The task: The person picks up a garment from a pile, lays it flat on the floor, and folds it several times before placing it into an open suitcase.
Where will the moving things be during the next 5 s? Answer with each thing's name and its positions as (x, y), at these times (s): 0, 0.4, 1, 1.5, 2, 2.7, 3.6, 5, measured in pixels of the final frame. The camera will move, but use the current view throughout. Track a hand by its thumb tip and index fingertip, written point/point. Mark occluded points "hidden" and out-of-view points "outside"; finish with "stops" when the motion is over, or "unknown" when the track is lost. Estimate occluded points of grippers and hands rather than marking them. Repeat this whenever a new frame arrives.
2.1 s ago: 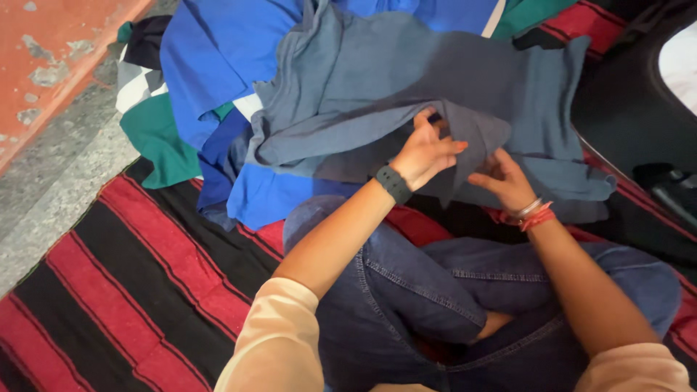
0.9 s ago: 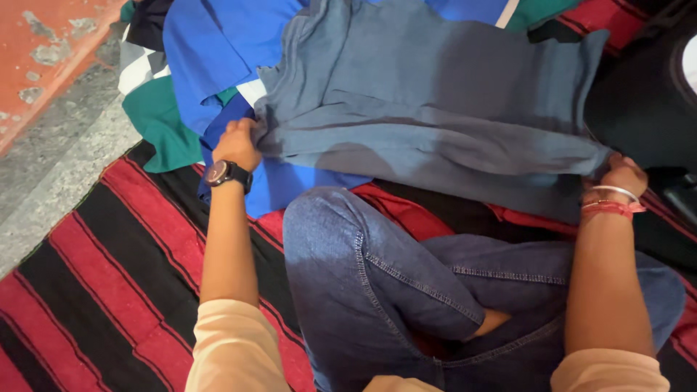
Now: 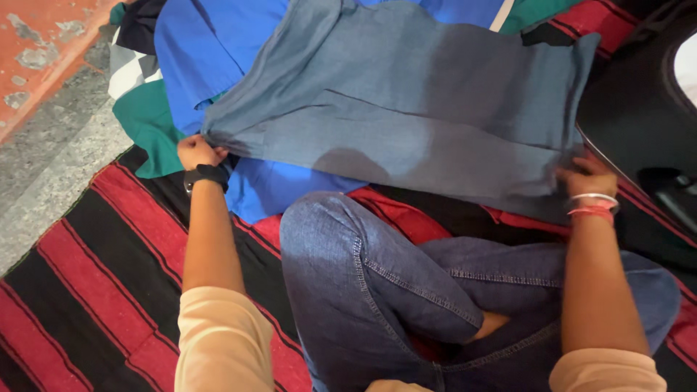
grey-blue sweatshirt: (414, 107) (415, 106) (417, 99) (415, 99) (412, 101) (412, 99) (410, 100) (405, 96)
left hand: (197, 132)/(196, 135) (303, 128)/(289, 117) (265, 86)/(264, 83) (265, 94)/(266, 80) (305, 133)/(303, 127) (211, 110)/(188, 118) (244, 100)/(239, 79) (319, 104)/(313, 79)
right hand: (557, 170)/(576, 158) (564, 170)/(589, 153) (553, 169)/(570, 154) (578, 162)/(586, 149) (561, 172)/(579, 156) (548, 174)/(580, 155) (561, 190)/(585, 164) (592, 177)/(605, 167)

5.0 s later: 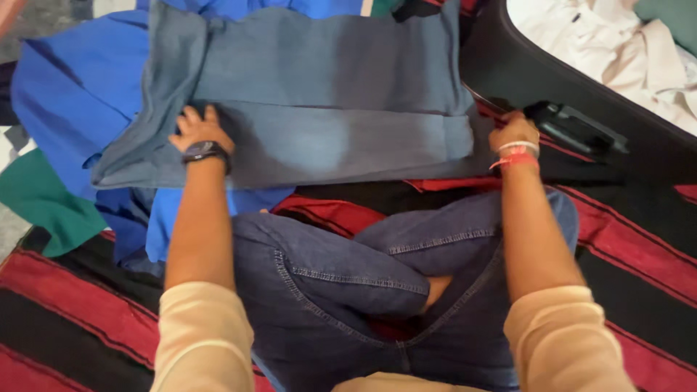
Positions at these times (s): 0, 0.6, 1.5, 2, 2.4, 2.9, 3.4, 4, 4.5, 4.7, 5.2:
grey-blue sweatshirt: (305, 100) (304, 97) (289, 122) (292, 120) (292, 117) (288, 113) (291, 119) (298, 123) (301, 125) (308, 125) (298, 125)
left hand: (221, 131)/(206, 107) (146, 159)/(143, 163) (231, 135)/(217, 113) (291, 155)/(294, 135) (293, 153)/(294, 146) (288, 148)/(282, 135) (299, 156)/(295, 119) (326, 189)/(329, 184) (327, 179)/(329, 167) (330, 179)/(333, 167) (341, 183)/(344, 170)
right hand: (498, 130)/(507, 118) (479, 141)/(492, 128) (453, 149)/(450, 125) (446, 139)/(449, 137) (445, 134)/(452, 123) (449, 120)/(457, 104) (448, 160)/(471, 147) (466, 158)/(489, 147) (464, 151)/(481, 130) (387, 200)/(392, 192) (352, 245)/(338, 239)

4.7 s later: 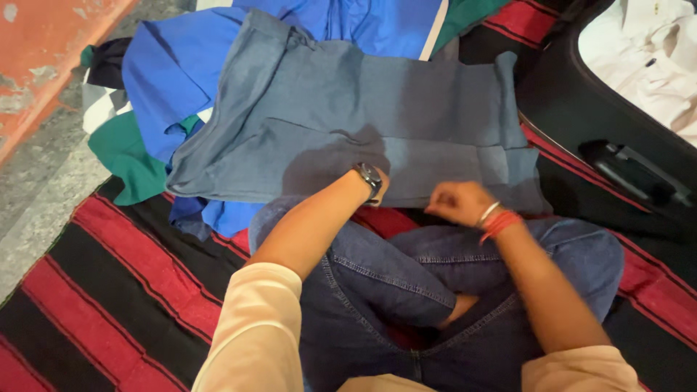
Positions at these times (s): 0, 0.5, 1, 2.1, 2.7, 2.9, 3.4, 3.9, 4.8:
left hand: (376, 182)/(380, 172) (386, 188)/(391, 176) (389, 187)/(392, 173) (363, 141)/(359, 115) (266, 52)/(226, 23) (264, 52)/(236, 45) (212, 41)/(208, 42) (247, 80)/(250, 53) (219, 0)/outside
right hand: (430, 211)/(436, 205) (387, 249)/(375, 241) (388, 245)/(378, 238) (394, 253)/(379, 242) (407, 163)/(406, 156) (436, 104)/(438, 75) (474, 97)/(474, 91) (478, 89)/(468, 66) (484, 83)/(499, 72)

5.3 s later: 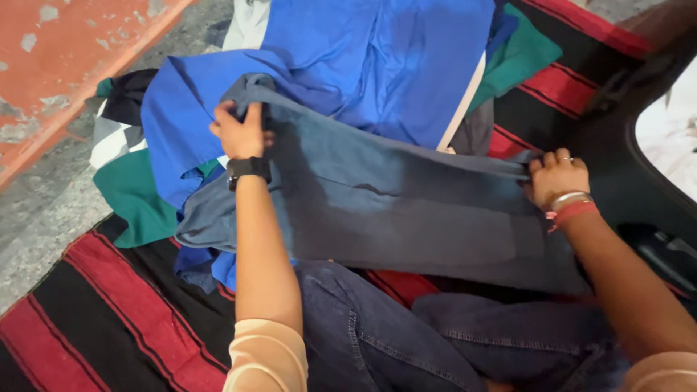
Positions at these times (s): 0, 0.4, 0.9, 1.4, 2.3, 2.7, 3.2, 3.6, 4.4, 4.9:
grey-blue sweatshirt: (387, 198) (385, 195) (384, 206) (379, 212) (379, 206) (378, 206) (378, 208) (374, 212) (374, 214) (369, 215)
left hand: (257, 106)/(238, 108) (252, 97)/(242, 78) (258, 228)/(259, 218) (361, 187)/(348, 158) (382, 169)/(388, 167) (403, 185)/(406, 171) (390, 207)/(395, 161) (393, 189)/(398, 178) (388, 220)/(389, 206) (373, 178)/(375, 157)
right hand: (526, 189)/(537, 169) (528, 179)/(555, 176) (531, 205)/(542, 210) (531, 197)/(539, 178) (574, 211)/(586, 211) (541, 196)/(535, 173) (559, 188)/(568, 176) (541, 200)/(555, 185) (551, 207)/(549, 202) (545, 199)/(547, 188)

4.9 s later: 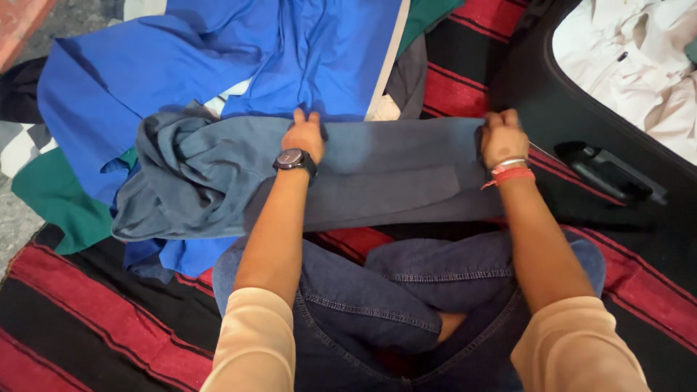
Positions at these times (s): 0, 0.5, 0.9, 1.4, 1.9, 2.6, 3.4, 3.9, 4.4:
grey-blue sweatshirt: (321, 174) (334, 168) (346, 159) (329, 156) (321, 155) (340, 156) (341, 158) (341, 164) (332, 163)
left hand: (317, 136)/(316, 115) (219, 143)/(191, 129) (185, 125)/(175, 131) (39, 151)/(47, 155) (194, 213)/(196, 185) (322, 180)/(322, 177) (219, 159)/(218, 155) (207, 134)/(195, 121) (292, 137)/(292, 127)
right hand: (486, 127)/(487, 116) (480, 136)/(496, 106) (437, 142)/(445, 116) (330, 140)/(348, 108) (325, 142)/(346, 104) (415, 128)/(413, 114) (495, 121)/(496, 109) (479, 151)/(498, 126) (468, 139)/(472, 136)

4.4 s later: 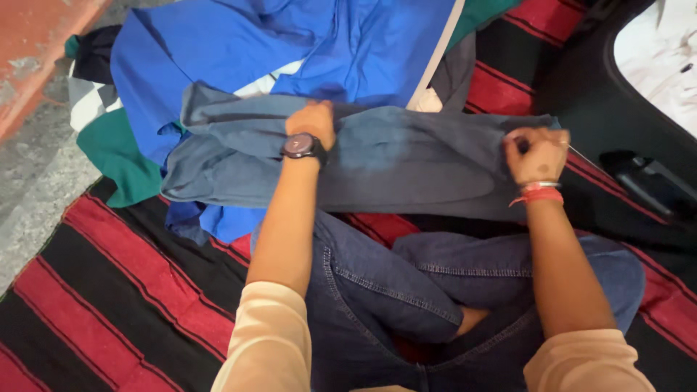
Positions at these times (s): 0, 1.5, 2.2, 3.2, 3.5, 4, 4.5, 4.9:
grey-blue sweatshirt: (365, 155) (352, 154) (357, 154) (356, 152) (355, 150) (329, 153) (323, 153) (321, 150)
left hand: (328, 125)/(329, 115) (327, 159)/(328, 152) (366, 178)/(364, 161) (354, 156)/(359, 135) (423, 184)/(422, 157) (416, 137)/(401, 133) (404, 146)/(400, 131) (408, 132)/(399, 122)
right hand: (507, 143)/(512, 140) (511, 150)/(545, 135) (515, 148)/(543, 149) (523, 144)/(549, 147) (517, 129)/(545, 126) (395, 196)/(404, 151) (431, 162)/(429, 153) (459, 136)/(459, 140)

